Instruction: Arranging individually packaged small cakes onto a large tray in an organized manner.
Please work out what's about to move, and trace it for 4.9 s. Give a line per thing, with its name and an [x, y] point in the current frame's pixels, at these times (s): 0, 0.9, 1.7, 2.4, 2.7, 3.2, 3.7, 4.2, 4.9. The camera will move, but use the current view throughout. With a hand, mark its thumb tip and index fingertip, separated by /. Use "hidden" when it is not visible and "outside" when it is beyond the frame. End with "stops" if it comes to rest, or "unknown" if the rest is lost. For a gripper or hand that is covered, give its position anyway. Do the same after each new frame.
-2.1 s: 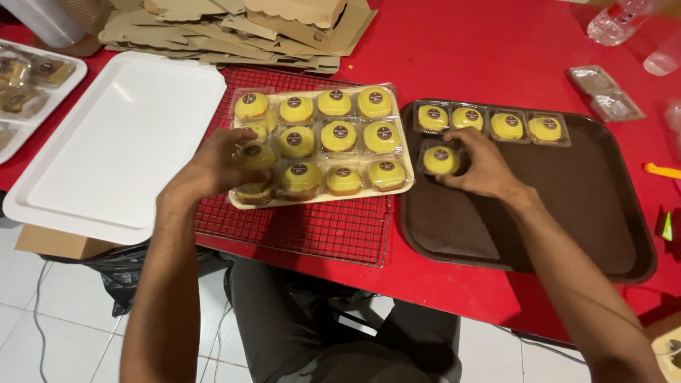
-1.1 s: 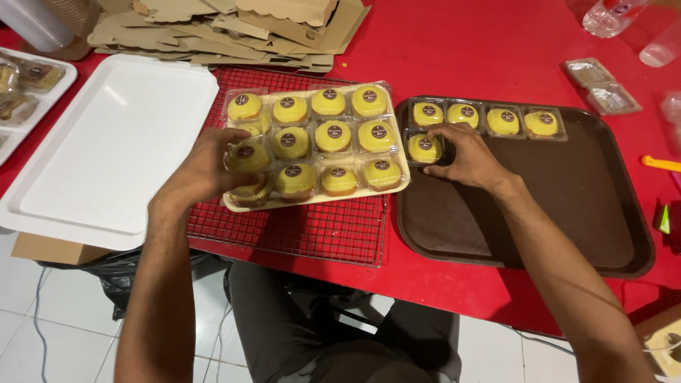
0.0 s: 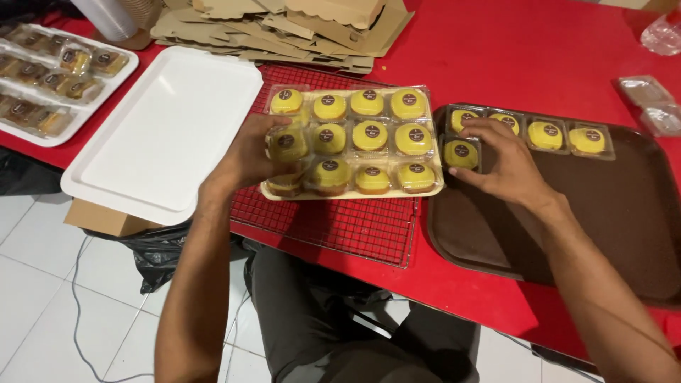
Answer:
yellow cake in clear box: [461, 154] hidden [476, 151] [464, 151] stops
yellow cake in clear box: [286, 145] [474, 163] [506, 164] stops
left hand: [301, 169]/[291, 120] [477, 203]/[484, 139] [474, 200]/[472, 151] [464, 194]/[470, 168] [464, 193]/[470, 168] [462, 192]/[471, 169] [469, 197]/[475, 165] [297, 191]/[278, 137] [305, 194]/[280, 157]
right hand: [454, 174]/[459, 138] [497, 168]/[502, 142] [521, 162]/[534, 159] [497, 183]/[522, 162] [495, 180]/[522, 163] [497, 184]/[523, 167] [503, 182]/[527, 161] [390, 194]/[397, 157] [328, 204]/[334, 157]

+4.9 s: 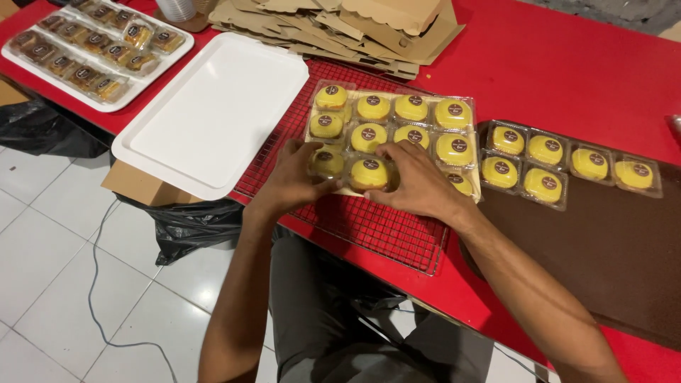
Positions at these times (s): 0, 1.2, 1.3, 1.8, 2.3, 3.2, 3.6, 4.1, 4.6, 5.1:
yellow cake in clear box: [327, 163] [330, 172] [330, 173] [413, 176] [561, 194] [591, 204] [595, 204] [595, 198] [595, 198] [589, 198]
yellow cake in clear box: [368, 173] [375, 178] [376, 178] [466, 190] [612, 204] [636, 215] stops
left hand: [343, 186]/[322, 147] [339, 199]/[328, 149] [341, 198]/[329, 148] [410, 207]/[419, 149] [557, 220]/[565, 167] [587, 226]/[595, 182] [584, 228]/[600, 185] [588, 220]/[597, 181] [588, 220]/[597, 181] [605, 272]/[618, 219]
right hand: [366, 199]/[377, 154] [383, 203]/[371, 158] [383, 202]/[373, 158] [472, 218]/[478, 168] [610, 231]/[639, 183] [634, 245]/[649, 194] [632, 241]/[648, 197] [631, 235]/[643, 198] [630, 236]/[644, 198] [652, 186]/[673, 169]

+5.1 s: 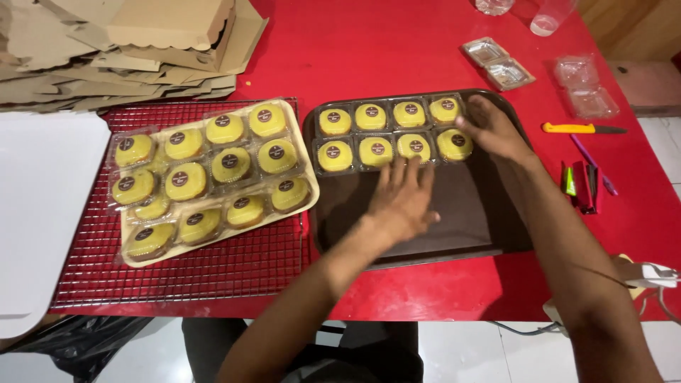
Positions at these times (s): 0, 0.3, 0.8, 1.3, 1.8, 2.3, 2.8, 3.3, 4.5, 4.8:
yellow cake in clear box: [150, 240] [150, 240] [150, 240] [150, 240] [150, 240] [153, 234] [150, 236] [152, 232] [359, 222] [362, 219]
yellow cake in clear box: [199, 226] [199, 226] [199, 226] [199, 226] [199, 226] [194, 225] [197, 222] [194, 219] [414, 210] [407, 208]
left hand: [436, 219]/[429, 166] [434, 253]/[424, 201] [420, 262]/[410, 207] [206, 220]/[169, 183] [164, 248]/[94, 208] [164, 265]/[138, 230] [159, 257]/[139, 232] [148, 239]/[143, 223] [358, 237]/[358, 218] [364, 239]/[361, 213]
right hand: [452, 122]/[466, 98] [443, 106]/[448, 101] [451, 107]/[447, 105] [334, 132]/[346, 91] [257, 212]/[234, 160] [217, 250]/[178, 222] [207, 244]/[184, 216] [195, 234]/[184, 214] [430, 222]/[421, 210] [420, 230]/[410, 214]

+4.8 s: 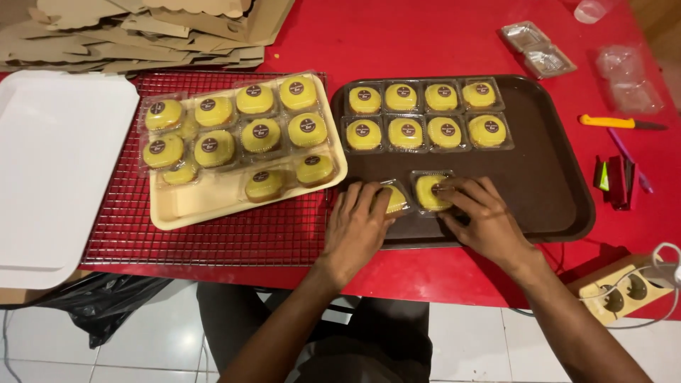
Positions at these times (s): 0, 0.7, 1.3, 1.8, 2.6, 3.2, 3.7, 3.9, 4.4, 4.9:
yellow cake in clear box: [387, 199] [378, 187] [373, 174] [375, 177] [380, 184] stops
yellow cake in clear box: [434, 191] [430, 188] [425, 177] [426, 176] [433, 182] [421, 183] stops
left hand: [388, 220]/[388, 193] [388, 212]/[395, 182] [394, 219]/[397, 187] [381, 262]/[389, 250] [385, 227]/[398, 194] [374, 219]/[390, 192] [375, 218]/[390, 192] [375, 215]/[389, 190] [377, 214]/[390, 189] [341, 213]/[338, 187]
right hand: [446, 214]/[438, 197] [434, 211]/[435, 190] [428, 196]/[431, 179] [430, 194]/[445, 171] [436, 203]/[446, 181] [424, 201]/[433, 182] [419, 200]/[430, 181] [419, 200]/[430, 181] [419, 199]/[429, 180] [402, 196]/[411, 171]

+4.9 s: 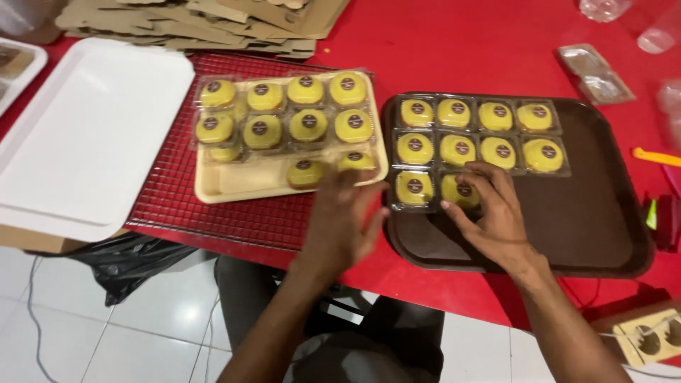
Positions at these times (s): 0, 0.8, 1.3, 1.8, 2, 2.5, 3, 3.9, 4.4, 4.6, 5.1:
yellow cake in clear box: [305, 173] [306, 172] [305, 173] [380, 197] [439, 226] [429, 241] stops
yellow cake in clear box: [356, 165] [353, 166] [352, 163] [461, 190] [521, 208] [488, 246] [472, 238] stops
left hand: [386, 209]/[388, 184] [309, 193]/[305, 163] [310, 188]/[300, 163] [359, 209]/[374, 185] [420, 231]/[439, 215] [425, 251]/[434, 242] [424, 258]/[430, 239] [430, 264]/[436, 247] [427, 256]/[423, 243] [409, 246]/[406, 232] [418, 257]/[420, 238]
right hand: [444, 203]/[459, 179] [367, 185]/[359, 167] [367, 170]/[355, 158] [483, 203]/[488, 200] [537, 223]/[545, 221] [505, 258]/[505, 259] [481, 266]/[488, 259] [484, 243]/[497, 222] [495, 238]/[495, 221] stops

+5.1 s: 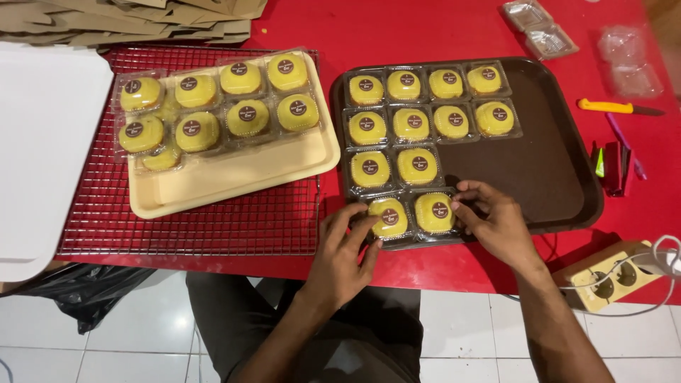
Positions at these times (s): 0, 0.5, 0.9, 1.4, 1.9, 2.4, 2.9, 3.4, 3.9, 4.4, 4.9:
yellow cake in clear box: [247, 118] [247, 118] [247, 118] [247, 118] [249, 114] [249, 114] [252, 125] [301, 127] [450, 150] [470, 161] [472, 157]
yellow cake in clear box: [297, 112] [297, 112] [297, 112] [297, 112] [296, 108] [302, 111] [307, 116] [355, 120] [503, 145] [511, 160] [511, 160]
left hand: [378, 240]/[379, 220] [387, 247]/[390, 218] [381, 245]/[390, 218] [232, 173]/[202, 138] [259, 153]/[250, 99] [256, 154]/[249, 96] [252, 148]/[249, 102] [299, 155]/[299, 106] [444, 176]/[451, 125] [469, 189]/[477, 140] [472, 187]/[483, 145]
right hand: [456, 207]/[458, 187] [455, 206]/[457, 188] [454, 206]/[455, 188] [406, 177]/[418, 141] [298, 144]/[275, 86] [307, 138]/[277, 93] [313, 141]/[282, 98] [362, 145]/[337, 100] [510, 171]/[504, 125] [518, 190]/[517, 150] [518, 188]/[514, 148]

